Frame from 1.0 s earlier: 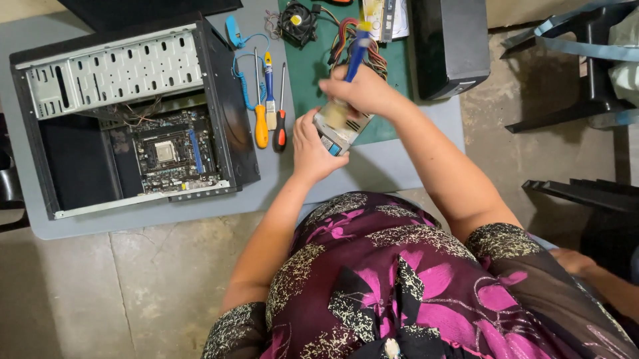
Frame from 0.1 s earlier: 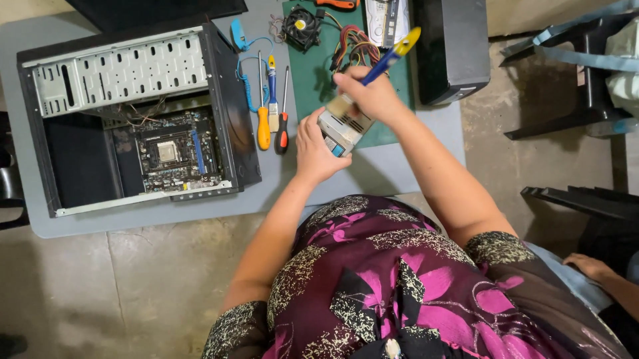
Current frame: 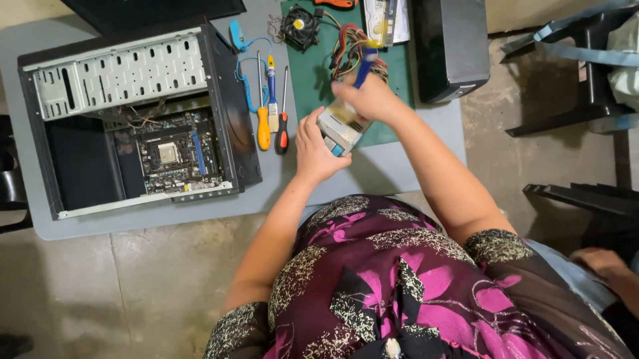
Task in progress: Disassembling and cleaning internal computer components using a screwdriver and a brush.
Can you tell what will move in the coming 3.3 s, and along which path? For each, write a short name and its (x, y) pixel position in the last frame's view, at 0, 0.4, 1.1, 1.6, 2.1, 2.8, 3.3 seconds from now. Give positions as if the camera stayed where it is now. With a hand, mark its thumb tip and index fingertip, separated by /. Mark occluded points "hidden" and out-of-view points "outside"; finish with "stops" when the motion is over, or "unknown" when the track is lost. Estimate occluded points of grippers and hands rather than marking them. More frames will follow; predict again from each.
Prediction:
large paintbrush with blue and yellow handle: (360, 78) (355, 77) (356, 80) (366, 83) (371, 79) (371, 86) (464, 80)
right hand: (333, 89)/(344, 102) (345, 102)/(358, 115) (351, 104)/(357, 115) (355, 111)/(363, 119) (336, 80)/(353, 97) (339, 96)/(344, 109) (425, 63)/(422, 74)

